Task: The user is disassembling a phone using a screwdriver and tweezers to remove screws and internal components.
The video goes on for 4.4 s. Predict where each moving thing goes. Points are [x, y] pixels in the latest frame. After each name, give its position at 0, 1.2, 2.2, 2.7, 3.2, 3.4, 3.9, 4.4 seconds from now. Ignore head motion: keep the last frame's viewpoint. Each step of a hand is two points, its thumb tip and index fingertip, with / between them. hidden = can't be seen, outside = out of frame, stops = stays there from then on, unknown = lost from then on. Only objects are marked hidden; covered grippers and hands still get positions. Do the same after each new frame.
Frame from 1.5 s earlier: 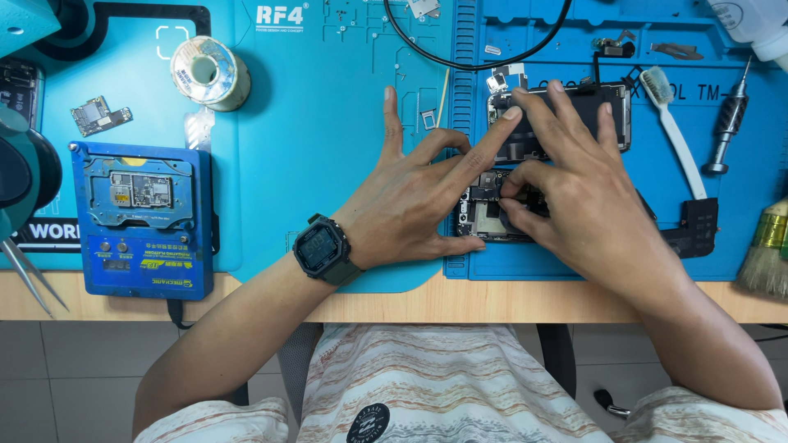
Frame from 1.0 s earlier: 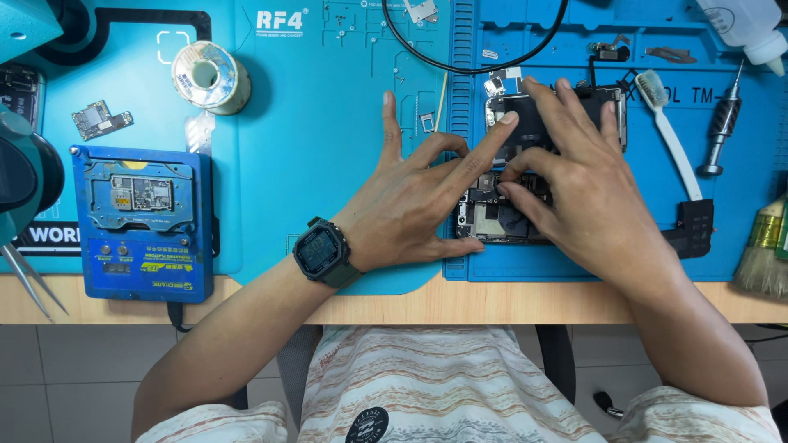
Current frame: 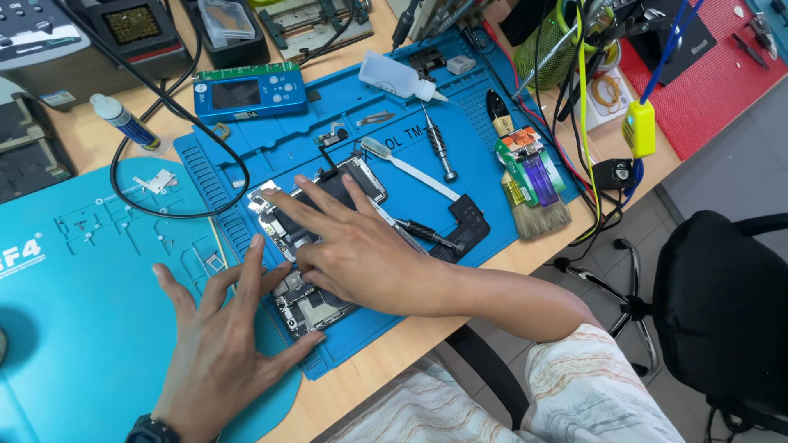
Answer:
left hand: [321, 346]/[257, 246] [325, 334]/[249, 255] [326, 339]/[309, 275] [325, 337]/[298, 288] [316, 338]/[288, 289] [315, 338]/[287, 289] [317, 337]/[287, 290] [320, 339]/[292, 284]
right hand: [306, 284]/[312, 278] [313, 279]/[311, 273] [333, 212]/[319, 190] [328, 258]/[325, 242] [311, 287]/[313, 275] [311, 288]/[312, 274] [316, 286]/[320, 278] [315, 289]/[318, 277]

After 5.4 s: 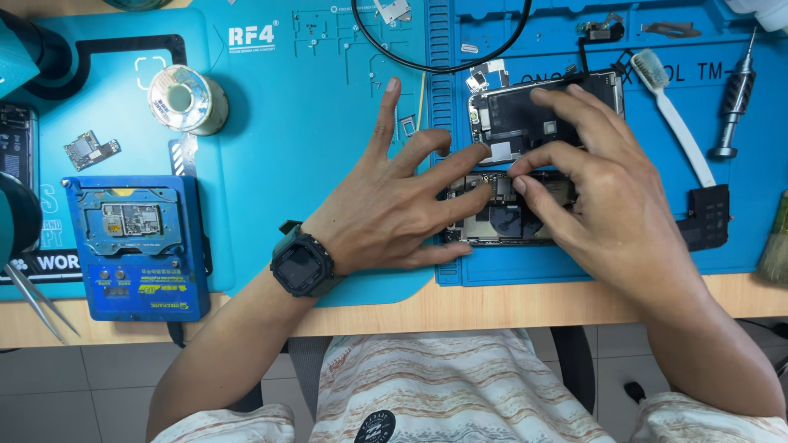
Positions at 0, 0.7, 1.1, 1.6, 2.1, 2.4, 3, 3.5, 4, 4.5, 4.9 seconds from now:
right hand: [520, 187]/[517, 176] [493, 195]/[499, 186] [496, 195]/[498, 181] [495, 194]/[500, 183] [540, 195]/[539, 163] [556, 224]/[564, 200] [522, 225]/[528, 213] [491, 268]/[489, 211] [482, 275]/[490, 203] [484, 273]/[488, 199] [505, 258]/[492, 210]

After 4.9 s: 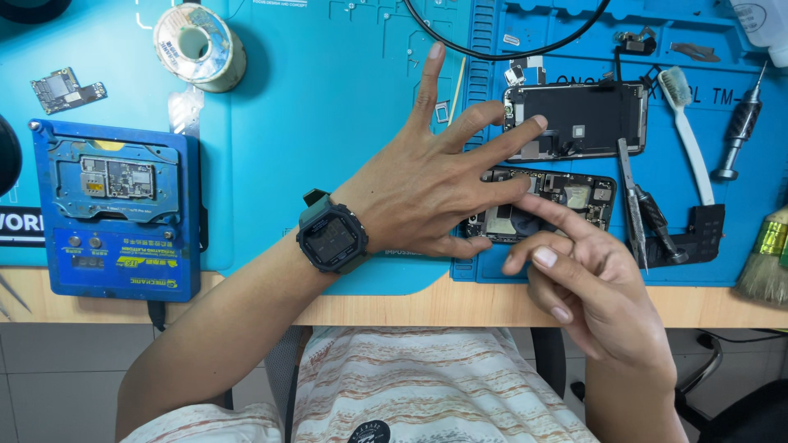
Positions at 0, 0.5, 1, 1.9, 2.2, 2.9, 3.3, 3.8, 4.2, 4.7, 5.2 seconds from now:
right hand: [540, 255]/[520, 206] [528, 265]/[518, 198] [523, 266]/[521, 193] [522, 268]/[518, 193] [518, 271]/[518, 187] [535, 260]/[516, 192] [537, 256]/[533, 304] [528, 265]/[514, 187] [543, 255]/[521, 191] [551, 250]/[537, 216] [523, 206]/[530, 202]

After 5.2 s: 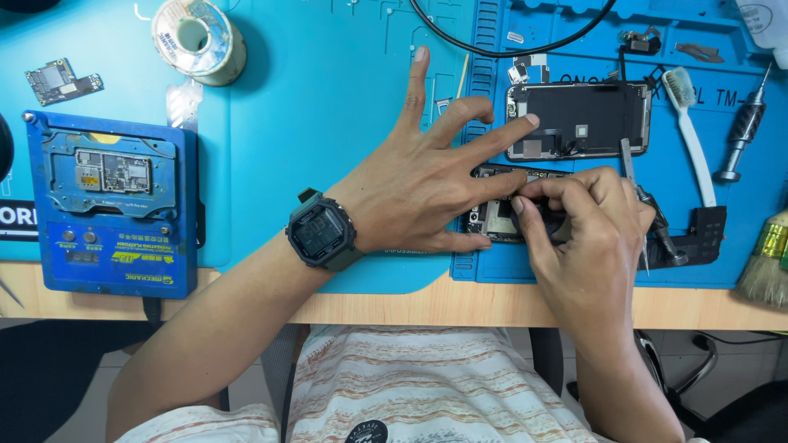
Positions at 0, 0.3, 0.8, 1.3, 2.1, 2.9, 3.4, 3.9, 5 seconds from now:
opened phone body: [532, 204] [532, 204] [532, 204] [532, 204] [532, 204] [532, 204] [572, 215] [593, 211] [471, 149]
metal tweezers: [632, 182] [632, 182] [632, 182] [632, 182] [632, 182] outside outside [689, 255] [740, 135]
left hand: [493, 250]/[522, 182] [491, 249]/[522, 176] [489, 254]/[526, 173] [488, 256]/[527, 173] [489, 255]/[537, 184] [488, 252]/[562, 166] [522, 267]/[569, 146] [538, 252]/[560, 83] [497, 171]/[495, 43]
right hand: [522, 206]/[529, 202] [517, 206]/[524, 197] [514, 203]/[525, 198] [516, 200]/[526, 201] [632, 213]/[656, 201] [787, 276]/outside [736, 256]/[737, 244] [546, 276]/[607, 174] [680, 139]/[719, 128]

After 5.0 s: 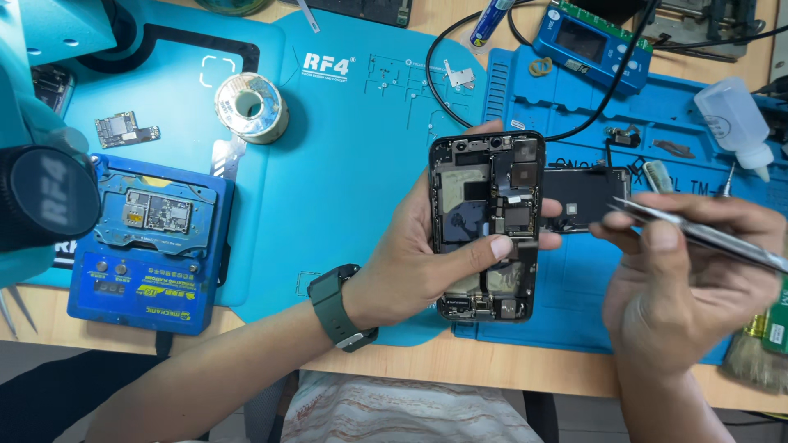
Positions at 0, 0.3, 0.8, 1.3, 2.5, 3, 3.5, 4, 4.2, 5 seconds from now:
opened phone body: [486, 228] [471, 235] [409, 158] [397, 153] [364, 241] [366, 250] stops
metal tweezers: [704, 235] [708, 255] [711, 227] [689, 240] stops
red multimeter probe with lead: hidden hidden hidden hidden hidden hidden [133, 325] [149, 313] [169, 305] [344, 358]
left hand: [506, 246]/[506, 141] [491, 240]/[504, 175] [434, 169]/[435, 125] [406, 156]/[415, 128] [392, 307]/[307, 210] outside outside [87, 330]/[95, 321] [180, 333]/[179, 340] unknown
right hand: [659, 229]/[691, 222] [675, 250]/[688, 226] [702, 249]/[716, 241] [571, 328]/[584, 324] [560, 312]/[579, 302] [572, 264]/[599, 254] unknown

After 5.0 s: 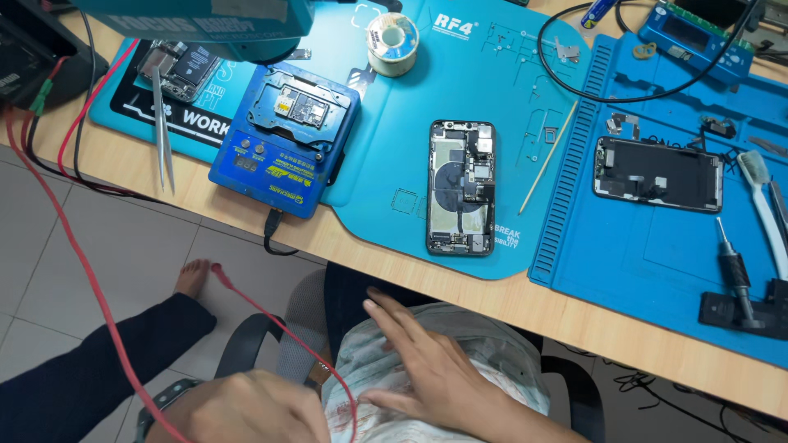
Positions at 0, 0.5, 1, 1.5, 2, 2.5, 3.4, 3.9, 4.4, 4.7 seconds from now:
opened phone body: [462, 188] [462, 188] [462, 188] [465, 182] [478, 153] [640, 51] [600, 110] [598, 116] [605, 108] [609, 131]
red multimeter probe with lead: [404, 311] [555, 374] [780, 362] [635, 254] [648, 267] outside [766, 214] [751, 207] outside [705, 210]
right hand: [366, 402]/[363, 312] [451, 396]/[525, 384] [784, 364]/outside [634, 255]/[653, 255] [633, 252]/[643, 250] outside [734, 175]/[728, 170] [722, 172]/[714, 167] [718, 169]/[731, 153] [657, 161]/[653, 161]

